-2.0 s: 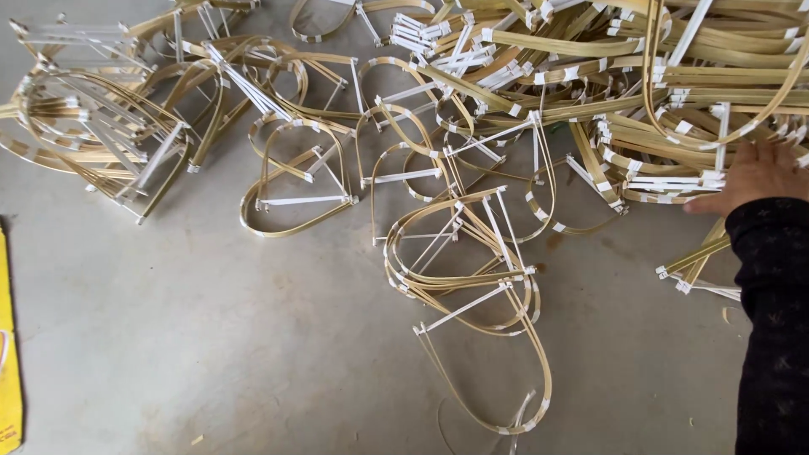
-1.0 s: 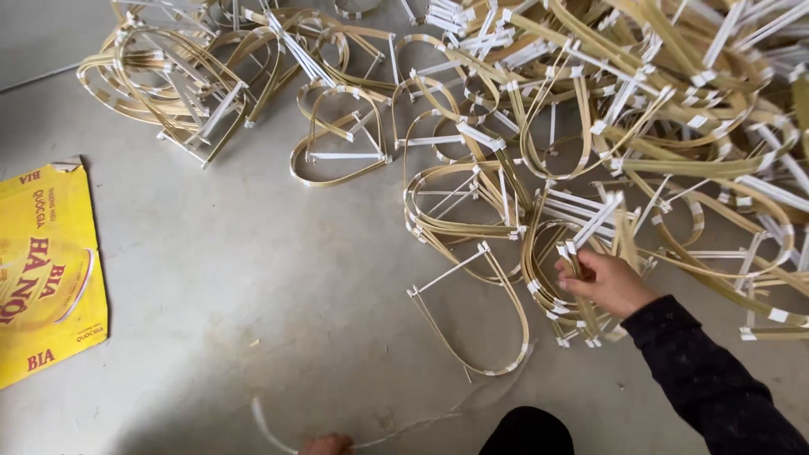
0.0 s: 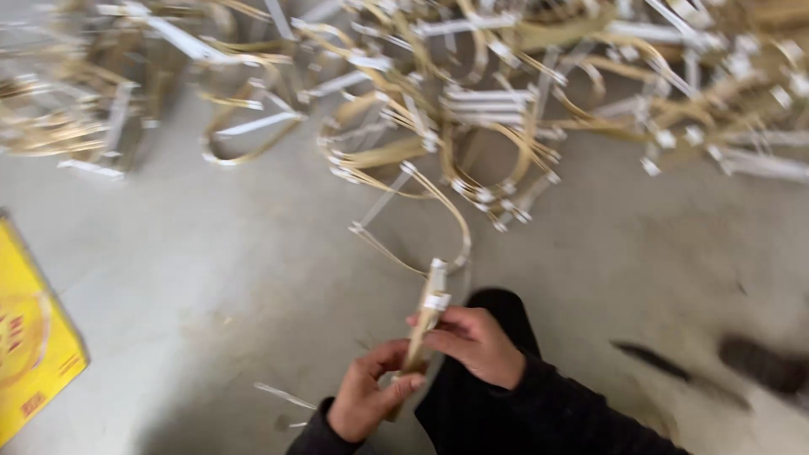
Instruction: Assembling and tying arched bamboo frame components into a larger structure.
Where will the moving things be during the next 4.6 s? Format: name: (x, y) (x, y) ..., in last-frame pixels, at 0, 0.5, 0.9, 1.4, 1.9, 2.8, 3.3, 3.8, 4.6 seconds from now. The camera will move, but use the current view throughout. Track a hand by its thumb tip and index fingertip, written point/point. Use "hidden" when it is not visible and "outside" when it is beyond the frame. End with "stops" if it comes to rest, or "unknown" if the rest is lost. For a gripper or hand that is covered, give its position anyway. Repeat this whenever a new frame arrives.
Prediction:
arched bamboo frame with white crossbar: (423, 331) (358, 315) (412, 310) (405, 297) (474, 320) (492, 366) (497, 390) (452, 341) (463, 321)
green-handled scissors: hidden outside outside outside outside outside outside (670, 383) hidden
left hand: (417, 383)/(419, 351) (331, 341)/(330, 331) (384, 359)/(384, 341) (367, 345)/(366, 327) (450, 366)/(455, 344) (463, 396)/(468, 374) (464, 419)/(478, 395) (421, 350)/(432, 325) (344, 297)/(370, 273)
right hand: (435, 334)/(419, 321) outside outside outside outside outside/(573, 437) outside (696, 384)/(621, 367) (574, 398)/(546, 350)

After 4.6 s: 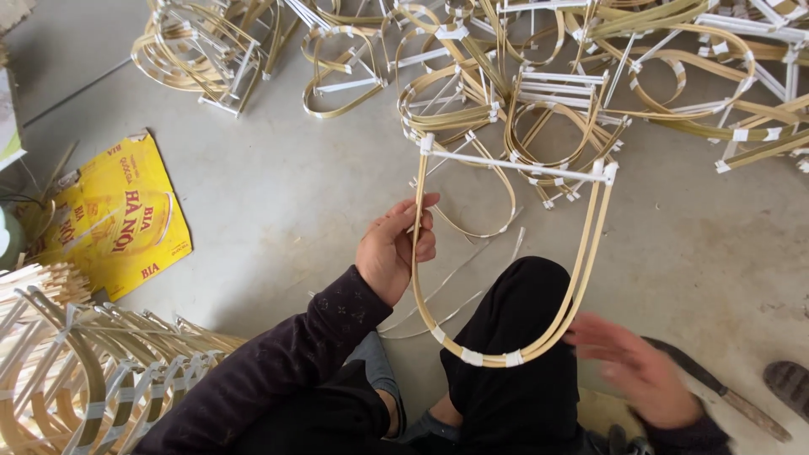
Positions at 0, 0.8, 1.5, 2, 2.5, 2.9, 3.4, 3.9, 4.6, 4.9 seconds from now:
arched bamboo frame with white crossbar: (508, 253) (477, 248) (492, 239) (492, 295) (495, 310) (432, 320) (422, 362) (481, 359) (524, 326) (540, 333)
knife with wooden handle: (718, 385) (718, 385) (718, 385) (718, 385) (718, 385) (718, 385) (692, 385) (580, 338) (563, 302) (549, 318)
short white strip scrap: hidden hidden hidden hidden hidden (543, 263) (645, 239) (769, 210) stops
left hand: (412, 209)/(437, 197) (422, 245)/(423, 231) (428, 225)/(427, 193) (430, 236)/(436, 233) (451, 252)/(463, 252) (453, 255)/(468, 255) (470, 343)/(478, 336) (476, 287)/(478, 288) (470, 287)/(483, 297) (478, 286)/(487, 300)
right hand: (603, 365)/(585, 319) (531, 282)/(521, 295) (541, 270)/(536, 251) (509, 259)/(496, 235) (489, 239)/(485, 230) (565, 247)/(562, 248) (683, 393)/(713, 388) (577, 347)/(581, 337) (561, 287)/(552, 257) (549, 295)/(538, 268)

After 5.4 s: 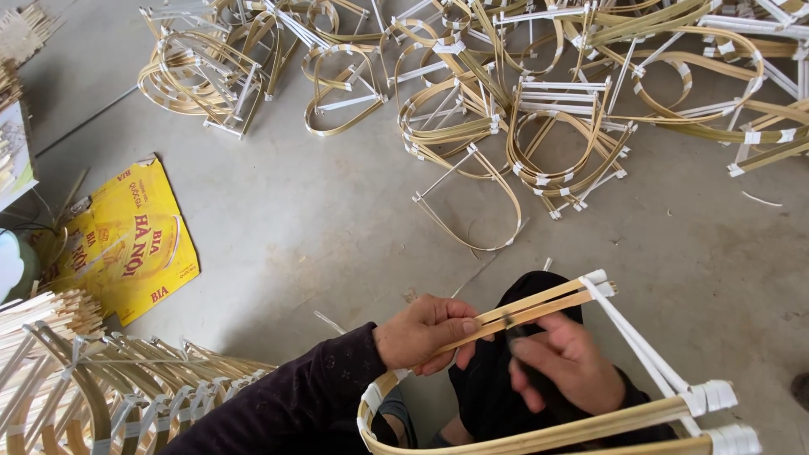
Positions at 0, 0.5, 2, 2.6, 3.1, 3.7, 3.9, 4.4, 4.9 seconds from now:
arched bamboo frame with white crossbar: (544, 373) (534, 370) (505, 383) (561, 450) outside outside outside outside outside
knife with wooden handle: (528, 360) (504, 351) (524, 349) outside outside outside outside outside (519, 451)
left hand: (473, 324)/(483, 340) (464, 330)/(475, 345) (450, 339)/(462, 352) (492, 440)/outside outside outside outside outside outside
right hand: (527, 347)/(511, 331) (506, 349)/(495, 332) (522, 344)/(509, 323) outside/(526, 426) outside outside outside outside outside/(535, 435)

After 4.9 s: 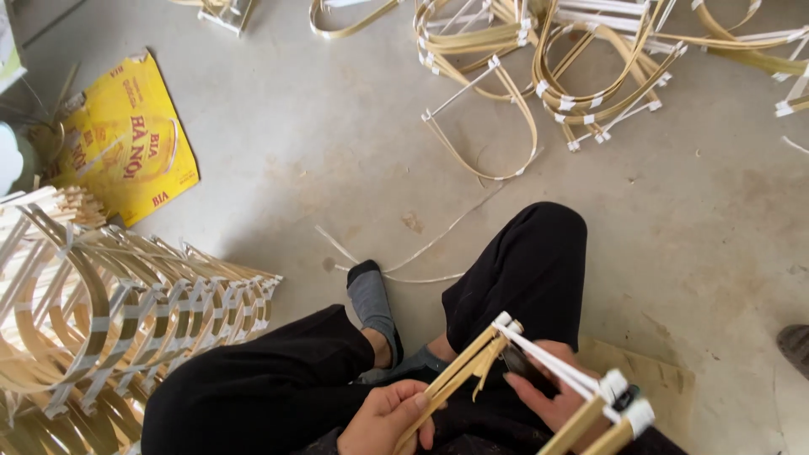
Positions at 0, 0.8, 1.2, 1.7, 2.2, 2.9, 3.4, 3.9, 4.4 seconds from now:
arched bamboo frame with white crossbar: (518, 392) (390, 150) (457, 141) (429, 231) (513, 141) (427, 201) (417, 191) (427, 206) (425, 190)
arched bamboo frame with white crossbar: (483, 120) (483, 120) (483, 120) (483, 120) (483, 120) (483, 120) (483, 120) (483, 120) (495, 94)
knife with wooden handle: (521, 364) (554, 59) (655, 179) (642, 216) hidden hidden hidden hidden hidden
long white tying strip: (420, 279) (420, 279) (420, 279) (420, 279) (440, 267) (404, 189) (397, 188) (448, 202) (435, 188)
left hand: (427, 397)/(440, 405) (448, 190)/(473, 199) (374, 129)/(392, 136) (429, 185)/(431, 179) (424, 282)/(418, 249) (380, 198)/(395, 206) (377, 177)/(389, 193) (392, 194)/(391, 202) (394, 192)/(381, 178)
right hand: (514, 384)/(536, 353) (522, 116)/(505, 69) (640, 192)/(661, 164) (471, 199)/(467, 158) (554, 144)/(553, 141) (459, 195)/(465, 202) (421, 163)/(409, 170) (563, 174)/(570, 177) (531, 101)/(533, 99)

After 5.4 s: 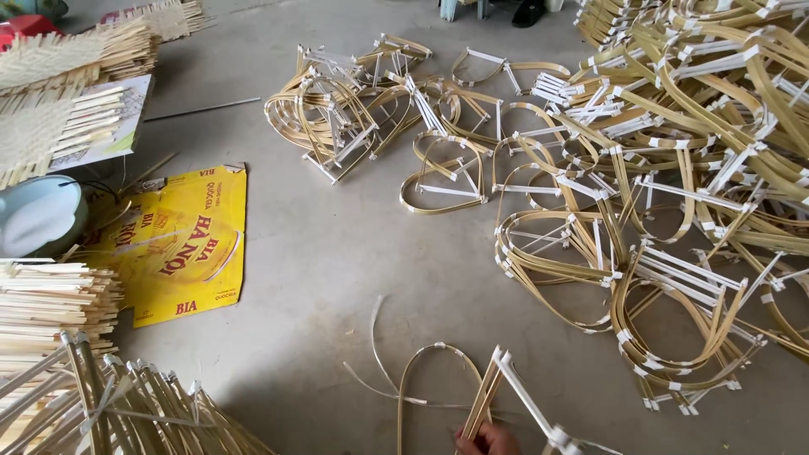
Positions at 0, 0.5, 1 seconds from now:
arched bamboo frame with white crossbar: (512, 411) (538, 399) (506, 393)
right hand: (459, 443)/(459, 436) (493, 403)/(493, 398) (480, 416)/(476, 400)

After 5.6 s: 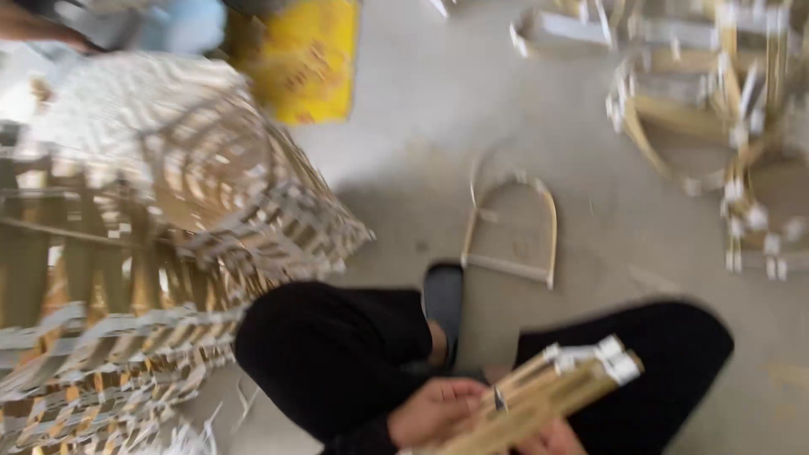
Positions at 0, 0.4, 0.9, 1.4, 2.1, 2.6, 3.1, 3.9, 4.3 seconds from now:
arched bamboo frame with white crossbar: (537, 398) (550, 445) (521, 438) (530, 445) (509, 452) outside (490, 445) (499, 283) (572, 263)
knife with wooden handle: (501, 402) (500, 443) (504, 446) outside outside outside (522, 452) (630, 319) outside
left hand: (477, 415)/(492, 412) (474, 409)/(493, 417) (460, 423)/(477, 431) (463, 436)/(482, 440) (446, 450)/(468, 454) outside (425, 450)/outside (539, 351)/(566, 358) (619, 335)/(652, 332)
right hand: (509, 432)/(501, 393) (503, 443)/(501, 391) (514, 448)/(510, 400) outside/(503, 417) outside/(499, 427) outside/(503, 431) outside/(513, 433) (620, 325)/(638, 288) (788, 238)/outside

